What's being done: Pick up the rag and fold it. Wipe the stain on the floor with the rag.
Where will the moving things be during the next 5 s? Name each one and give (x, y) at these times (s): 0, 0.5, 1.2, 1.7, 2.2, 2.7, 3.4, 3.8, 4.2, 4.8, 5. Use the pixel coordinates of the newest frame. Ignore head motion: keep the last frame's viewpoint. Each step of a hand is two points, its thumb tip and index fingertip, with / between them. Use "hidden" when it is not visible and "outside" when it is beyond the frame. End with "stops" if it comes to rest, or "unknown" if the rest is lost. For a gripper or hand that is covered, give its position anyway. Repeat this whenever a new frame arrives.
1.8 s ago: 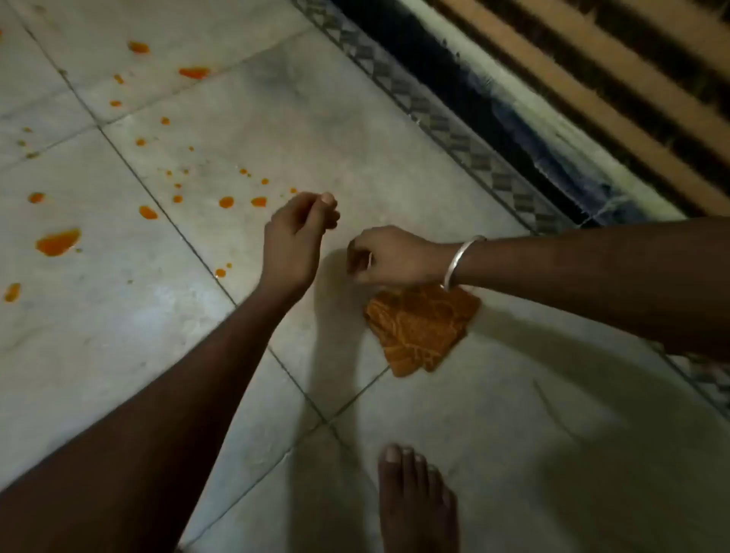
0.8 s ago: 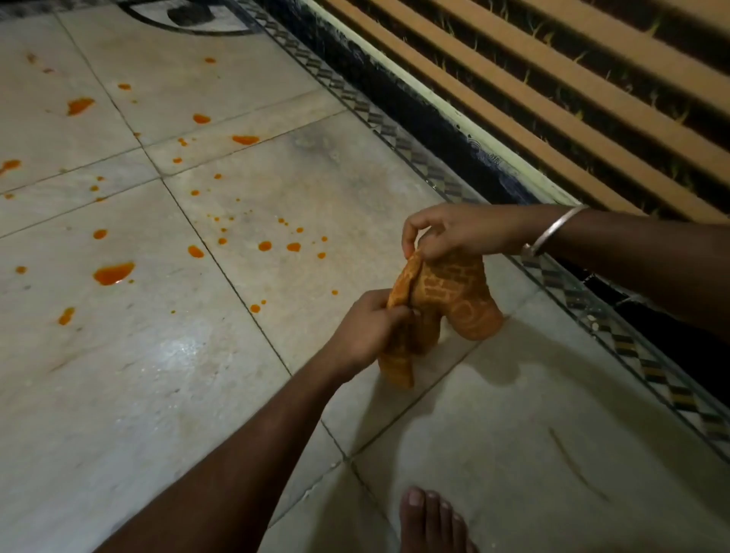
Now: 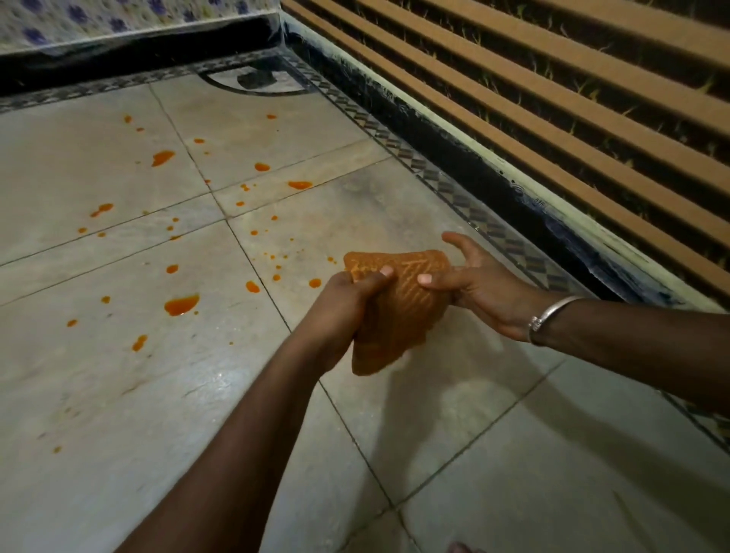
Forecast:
orange patterned rag: (396, 302) (393, 290) (395, 243) (405, 236) (391, 326) (363, 312) (340, 369) (294, 340) (296, 353) (363, 306) (364, 300)
left hand: (389, 267)/(398, 277) (388, 309)/(372, 237) (348, 237)/(373, 221) (355, 229)/(382, 212) (388, 328)/(385, 293) (386, 328)/(376, 297) (372, 385)/(349, 351) (328, 343)/(297, 316) (318, 409)/(317, 377) (343, 262)/(339, 262) (357, 278)/(343, 248)
right hand: (424, 281)/(437, 230) (413, 305)/(398, 248) (424, 235)/(417, 228) (433, 238)/(432, 223) (433, 318)/(430, 295) (427, 338)/(433, 302) (429, 338)/(433, 303) (428, 337)/(432, 305) (409, 308)/(411, 275) (428, 273)/(434, 253) (415, 277)/(419, 252)

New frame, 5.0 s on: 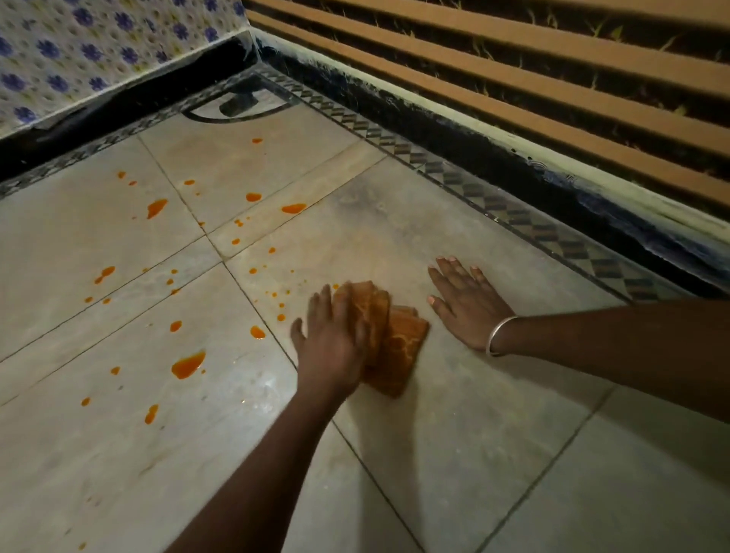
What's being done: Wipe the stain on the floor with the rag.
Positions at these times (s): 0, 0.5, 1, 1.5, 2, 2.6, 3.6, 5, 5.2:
orange patterned rag: (376, 336) (342, 275) (355, 296) (361, 321) (288, 298) (359, 378) (257, 372) (237, 417) (275, 380)
left hand: (363, 312)/(344, 279) (373, 283)/(364, 255) (388, 302)/(377, 272) (398, 331)/(385, 298) (325, 290)/(300, 271) (346, 346)/(352, 341) (223, 403)/(200, 395) (286, 404)/(248, 375) (324, 372)/(292, 337)
right hand: (433, 296)/(432, 265) (423, 302)/(423, 273) (413, 306)/(420, 273) (415, 307)/(423, 274) (414, 307)/(422, 276) (411, 304)/(411, 275) (312, 327)/(304, 297) (332, 336)/(324, 303) (330, 336)/(323, 303)

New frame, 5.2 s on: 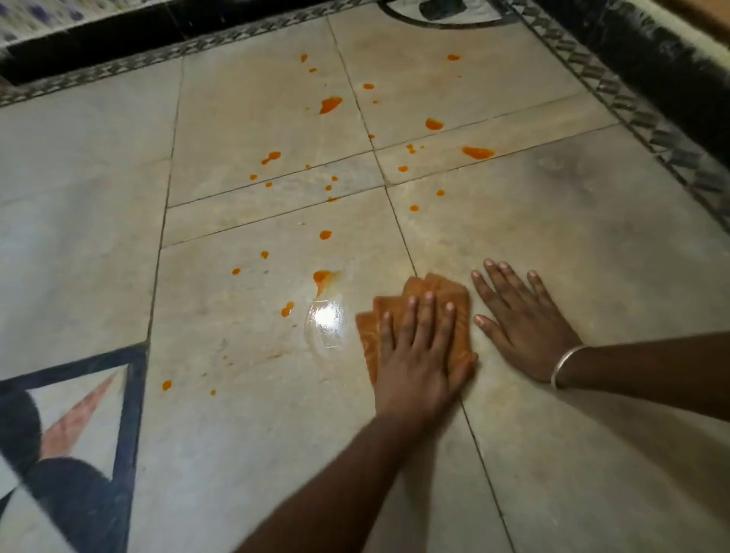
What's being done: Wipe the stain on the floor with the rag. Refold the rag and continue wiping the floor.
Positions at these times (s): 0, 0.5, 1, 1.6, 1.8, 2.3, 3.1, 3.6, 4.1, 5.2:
orange patterned rag: (415, 336) (384, 373) (327, 321) (286, 297) (327, 336) (305, 363) (330, 370) (193, 392) (154, 417) (415, 367)
left hand: (472, 353)/(447, 300) (450, 389)/(410, 334) (251, 284)/(261, 280) (316, 291)/(298, 259) (361, 327)/(332, 295) (337, 348)/(302, 321) (321, 373)/(325, 368) (154, 383)/(127, 370) (182, 399)/(139, 390) (385, 323)/(408, 344)
right hand: (481, 314)/(481, 274) (477, 317)/(478, 269) (415, 307)/(412, 263) (399, 311)/(398, 270) (399, 310)/(400, 269) (399, 311)/(400, 270) (382, 312)/(379, 268) (316, 360)/(302, 312) (325, 360)/(311, 317) (364, 214)/(373, 231)

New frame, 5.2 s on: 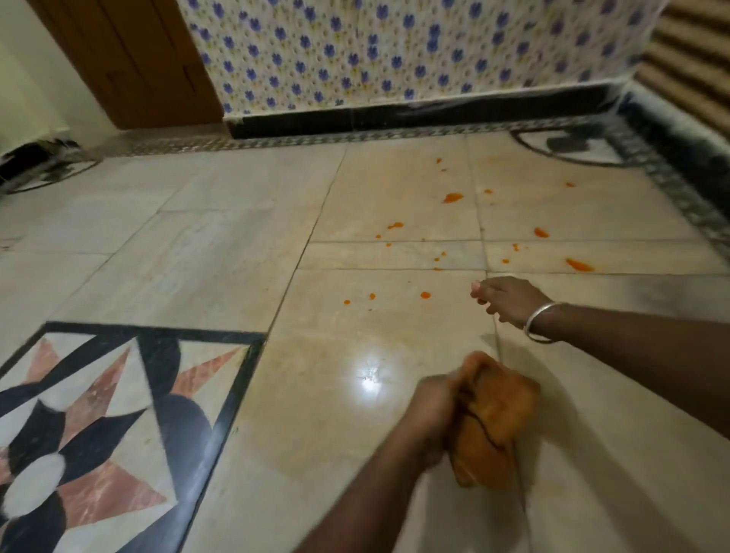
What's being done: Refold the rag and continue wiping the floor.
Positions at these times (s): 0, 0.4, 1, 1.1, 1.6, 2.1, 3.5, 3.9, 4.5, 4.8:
orange patterned rag: (493, 416) (466, 203) (488, 199) (538, 203) (594, 205) (497, 229) (430, 277) (420, 294) (395, 282) (398, 303)
left hand: (476, 371)/(490, 396) (460, 193)/(482, 187) (472, 187)/(480, 181) (521, 201)/(534, 178) (631, 141)/(628, 149) (510, 185)/(500, 161) (454, 284)/(455, 261) (453, 299)/(445, 270) (420, 286)/(410, 261) (433, 304)/(412, 277)
right hand: (474, 285)/(475, 301) (491, 217)/(487, 179) (535, 125)/(533, 146) (538, 134)/(541, 151) (682, 147)/(635, 204) (516, 207)/(539, 193) (450, 320)/(472, 298) stops

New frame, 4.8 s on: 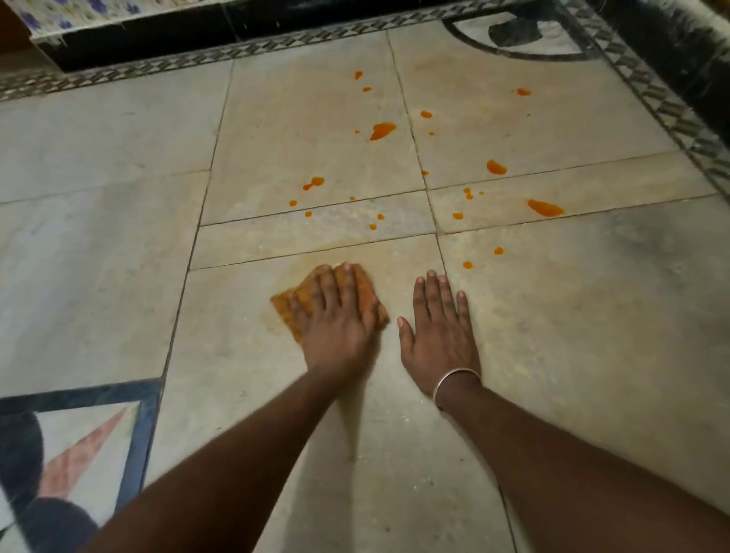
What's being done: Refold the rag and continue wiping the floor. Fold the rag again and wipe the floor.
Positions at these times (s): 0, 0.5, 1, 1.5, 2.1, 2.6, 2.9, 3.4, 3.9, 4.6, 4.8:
orange patterned rag: (330, 306) (285, 328) (280, 327) (254, 331) (215, 329) (266, 330) (232, 310) (174, 344) (291, 370) (466, 39) (539, 71)
left hand: (376, 301)/(342, 264) (324, 308)/(287, 287) (317, 313)/(281, 286) (289, 310)/(250, 291) (283, 319)/(221, 288) (274, 320)/(270, 340) (184, 304)/(192, 310) (210, 330)/(175, 313) (300, 329)/(296, 350) outside (512, 76)/(507, 70)
right hand: (404, 316)/(426, 279) (397, 315)/(415, 276) (355, 309)/(366, 271) (356, 309)/(365, 272) (353, 310)/(362, 271) (329, 312)/(332, 279) (306, 310)/(310, 273) (297, 329)/(300, 288) (314, 281)/(310, 281) (455, 17)/outside (545, 46)/outside

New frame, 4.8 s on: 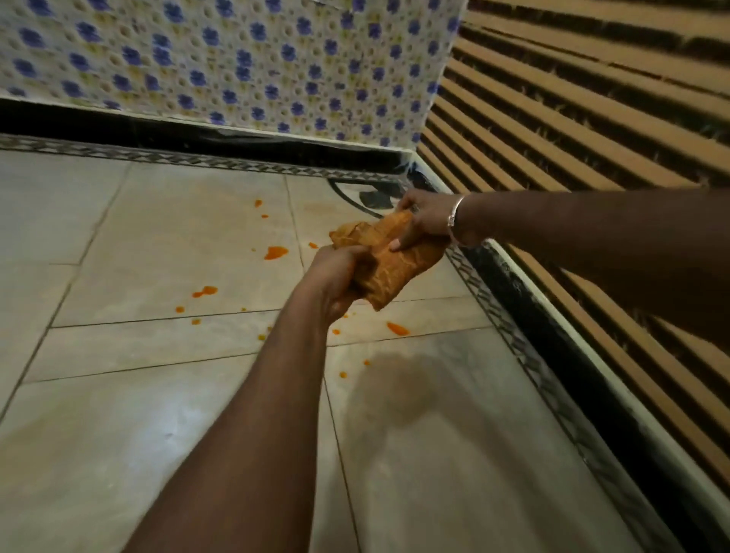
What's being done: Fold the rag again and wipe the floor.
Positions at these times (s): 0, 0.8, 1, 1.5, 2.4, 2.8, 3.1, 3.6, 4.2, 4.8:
orange patterned rag: (388, 255) (428, 303) (448, 311) (479, 316) (466, 318) (460, 311) (461, 274) (418, 330) (412, 348) (409, 333)
left hand: (373, 257)/(370, 249) (421, 275)/(402, 292) (451, 277)/(447, 293) (497, 269)/(490, 269) (469, 288)/(462, 292) (455, 304)/(457, 283) (445, 256)/(452, 251) (433, 328)/(426, 311) (444, 356)/(432, 329) (434, 342)/(427, 318)
right hand: (390, 246)/(392, 213) (444, 300)/(441, 282) (455, 315)/(459, 298) (499, 297)/(492, 284) (518, 289)/(490, 302) (476, 317)/(477, 289) (477, 276)/(483, 268) (446, 348)/(454, 328) stops

